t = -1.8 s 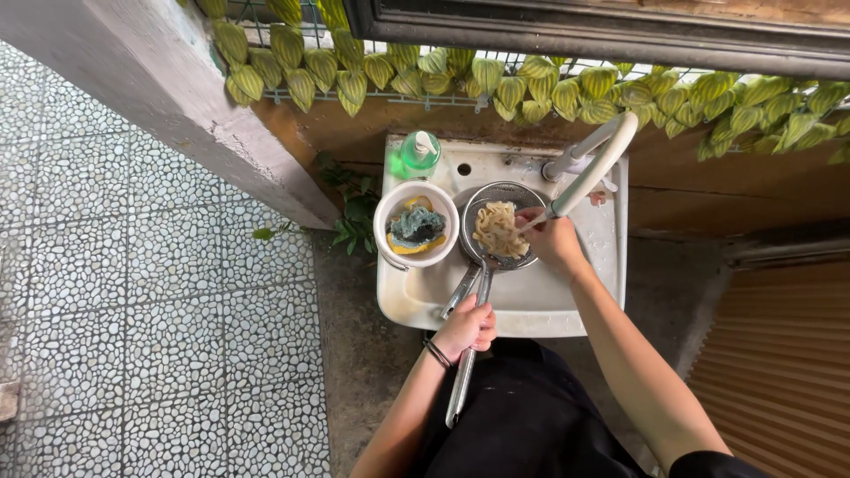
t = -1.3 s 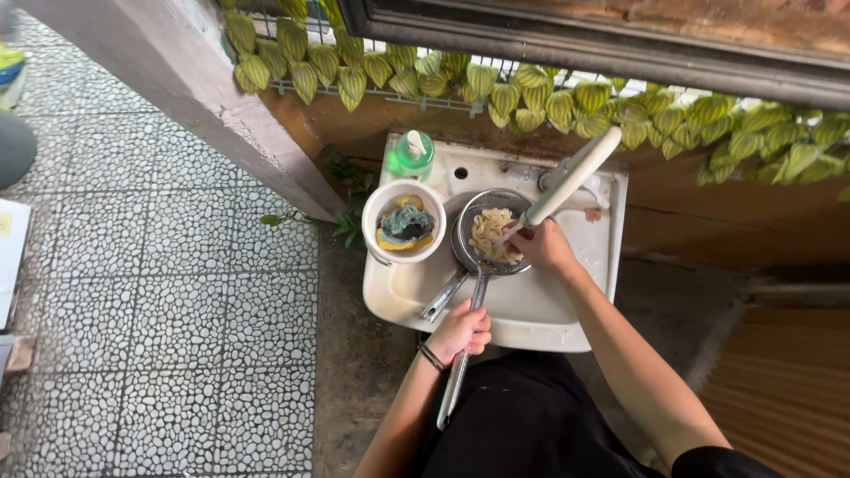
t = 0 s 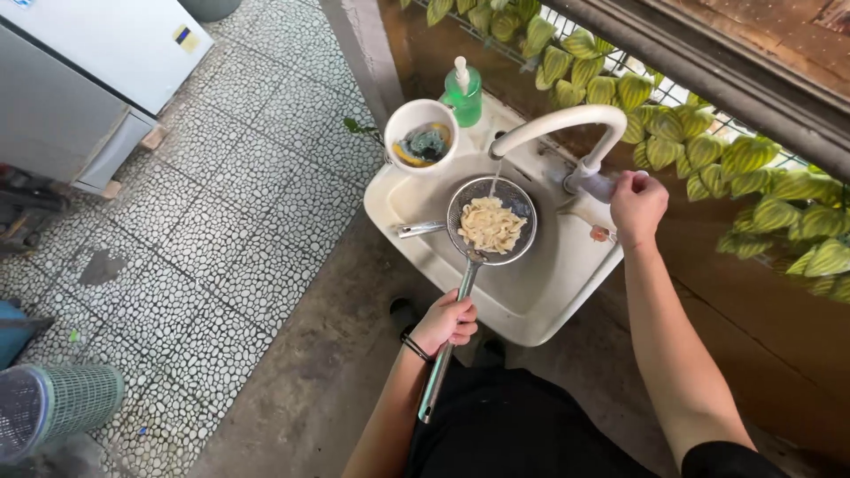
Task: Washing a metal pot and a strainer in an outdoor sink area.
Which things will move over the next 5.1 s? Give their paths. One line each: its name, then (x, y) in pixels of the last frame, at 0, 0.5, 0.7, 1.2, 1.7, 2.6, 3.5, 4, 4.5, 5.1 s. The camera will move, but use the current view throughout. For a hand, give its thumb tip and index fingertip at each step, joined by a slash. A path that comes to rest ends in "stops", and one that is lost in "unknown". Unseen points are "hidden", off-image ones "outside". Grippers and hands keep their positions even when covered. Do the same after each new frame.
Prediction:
long-handled metal mesh strainer: (487, 235) (498, 239) (494, 238) (492, 230) (498, 232) (341, 222) (128, 382) outside outside outside
clump of pale food strips: (490, 224) (498, 229) (496, 228) (494, 226) (498, 224) (355, 219) (146, 372) (12, 396) outside outside
white faucet lever: (606, 187) (634, 180) (634, 180) (634, 180) (634, 180) (634, 180) hidden hidden hidden hidden
left hand: (471, 301)/(464, 306) (474, 309)/(467, 314) (465, 305)/(459, 308) (441, 285)/(438, 286) (437, 272)/(433, 278) (299, 305)/(290, 311) (197, 458)/(197, 469) (74, 456)/(80, 466) outside outside
right hand: (624, 172)/(620, 182) (520, 236)/(526, 220) (536, 229)/(550, 214) (537, 233)/(541, 231) (545, 244)/(552, 244) (379, 209)/(358, 208) (135, 347)/(116, 377) (24, 375)/(19, 403) (206, 340)/(211, 336) (85, 342)/(103, 340)

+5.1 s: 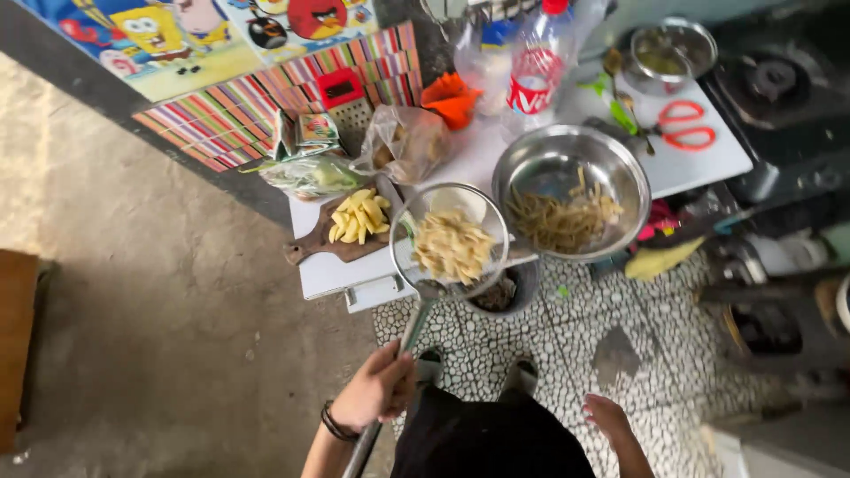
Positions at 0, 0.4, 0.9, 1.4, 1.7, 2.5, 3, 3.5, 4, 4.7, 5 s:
long-handled metal mesh strainer: (446, 255) (466, 151) (550, 143) (574, 146) (550, 147) (517, 156) (518, 159) (512, 164) stops
clump of pale food strips: (452, 246) (539, 102) (631, 116) (614, 143) (581, 153) (543, 171) (527, 188) stops
left hand: (411, 354)/(407, 367) (449, 232)/(442, 244) (506, 220)/(497, 229) (512, 226)/(499, 228) (495, 228)/(486, 228) (469, 247)/(462, 246) (470, 250)/(461, 249) (465, 252)/(458, 249) (464, 261)/(457, 259) stops
right hand: (588, 391)/(583, 394) (594, 363)/(593, 366) (556, 281)/(564, 260) (569, 208)/(577, 202) (551, 200)/(558, 194) (512, 206)/(516, 206) (494, 220)/(491, 215) (501, 210)/(493, 203) (507, 196)/(522, 170) (507, 194)/(507, 186) (508, 184)/(524, 161)

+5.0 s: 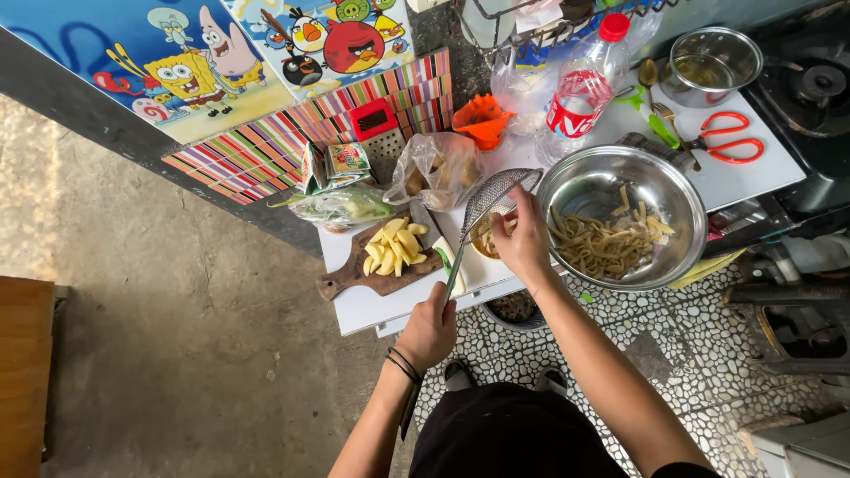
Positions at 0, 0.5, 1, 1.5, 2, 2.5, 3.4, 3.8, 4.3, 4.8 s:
long-handled metal mesh strainer: (494, 200) (494, 201) (491, 201) (474, 199) (473, 205) (479, 213) (317, 372) outside outside outside
clump of pale food strips: (487, 238) (487, 238) (484, 247) (467, 248) (455, 257) (455, 257) (455, 257) (455, 257) (455, 257) hidden
left hand: (453, 303)/(446, 301) (453, 303)/(444, 303) (450, 305)/(444, 300) (436, 304)/(430, 300) (438, 311)/(433, 307) (442, 329)/(434, 328) outside outside outside outside
right hand: (495, 215)/(508, 189) (490, 238)/(483, 227) (478, 232)/(486, 224) (480, 243)/(483, 230) (464, 234)/(473, 235) (494, 258)/(493, 254) (490, 391)/(489, 382) (462, 453)/(455, 425) (484, 397)/(486, 399) (475, 465)/outside

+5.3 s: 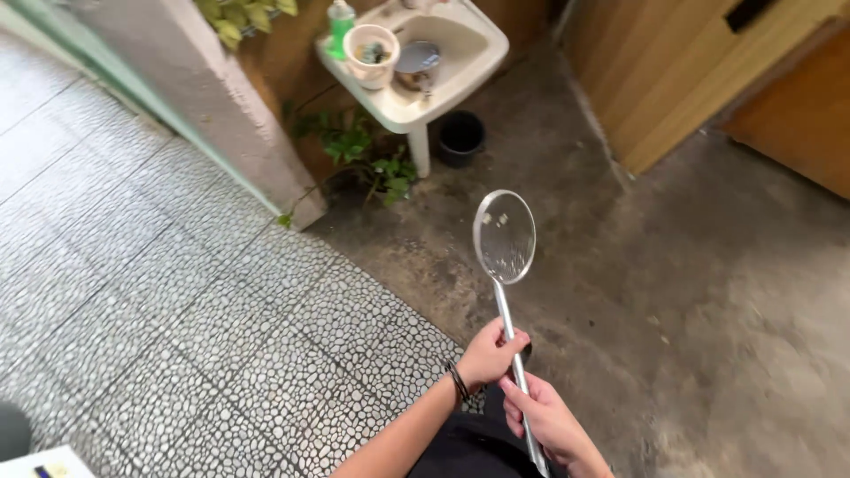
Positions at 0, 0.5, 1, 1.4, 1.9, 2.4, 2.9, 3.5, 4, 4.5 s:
long-handled metal mesh strainer: (505, 242) (552, 144) (521, 59) (488, 21) (442, 1) (432, 25) (438, 43) (439, 40) (435, 51) (439, 47)
left hand: (520, 334)/(519, 336) (499, 259)/(487, 268) (490, 201)/(485, 214) (461, 141)/(456, 153) (478, 55)/(476, 64) (455, 48)/(461, 49) (461, 72)/(474, 82) stops
right hand: (506, 382)/(503, 390) (568, 259)/(569, 269) (565, 138)/(566, 153) (523, 75)/(522, 79) (499, 40)/(499, 37) outside outside outside (430, 18)/(417, 16) (430, 25)/(424, 36)

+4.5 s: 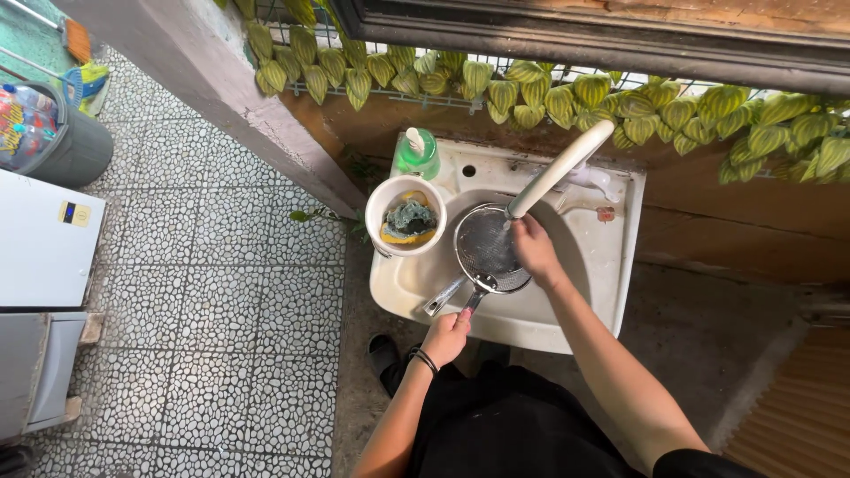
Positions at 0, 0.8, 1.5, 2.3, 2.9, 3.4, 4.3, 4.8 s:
long-handled metal mesh strainer: (494, 252) (510, 243) (497, 250) (485, 248) (464, 252) (466, 258) stops
small metal saucepan: (494, 239) (494, 239) (494, 239) (494, 239) (501, 240) (508, 240) (534, 241) (540, 235)
left hand: (467, 310)/(466, 333) (482, 301)/(471, 319) (471, 310)/(468, 329) (461, 300)/(458, 326) (440, 324)/(437, 333) (436, 328)/(431, 340) stops
right hand: (518, 220)/(511, 217) (530, 213)/(528, 210) (505, 217)/(499, 214) (491, 259)/(480, 235) (476, 268)/(459, 276) (494, 268)/(487, 277) (535, 281)/(555, 279) (545, 286)/(564, 269)

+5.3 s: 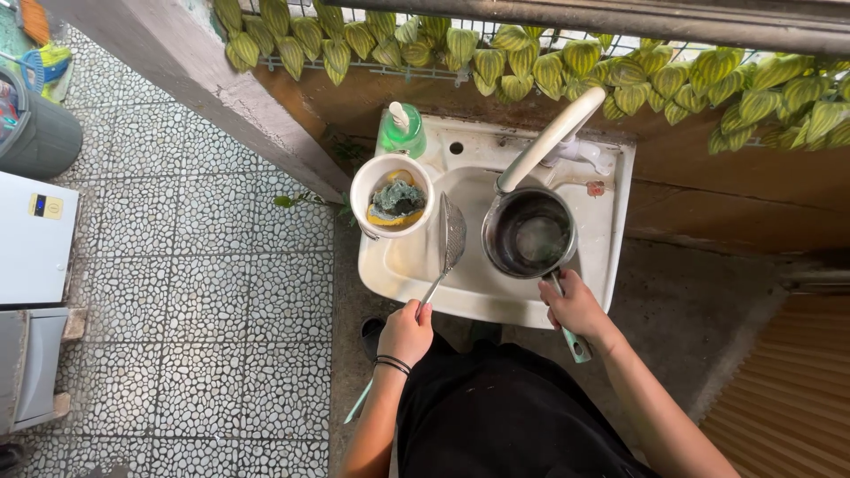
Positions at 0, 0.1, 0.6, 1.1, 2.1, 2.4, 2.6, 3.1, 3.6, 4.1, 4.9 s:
long-handled metal mesh strainer: (452, 236) (450, 231) (458, 229) (486, 231) (477, 217) (483, 222) (483, 222) (483, 222) (483, 222) (483, 222) (539, 240)
small metal saucepan: (529, 232) (526, 238) (504, 238) (495, 230) (478, 218) stops
round white plastic tub: (392, 195) (392, 195) (392, 195) (392, 195) (392, 195) (392, 195) (392, 195) (392, 195) (392, 195) (391, 203) (382, 209)
left hand: (429, 304)/(422, 317) (429, 301)/(422, 313) (434, 296)/(428, 308) (455, 295)/(445, 300) (421, 281)/(425, 267) (417, 289)/(421, 273) (419, 308)/(417, 293) (403, 292)/(396, 277) (403, 211)/(394, 198) (395, 201)/(401, 181) (387, 204)/(400, 186)
right hand: (541, 279)/(551, 279) (538, 286)/(552, 278) (516, 279)/(532, 271) (507, 279)/(510, 279) (539, 264)/(550, 247) (591, 178)/(596, 167) (608, 148)/(610, 148) (576, 208)/(587, 216) (558, 298)/(569, 307) (446, 261)/(453, 254) (505, 273)/(509, 268)

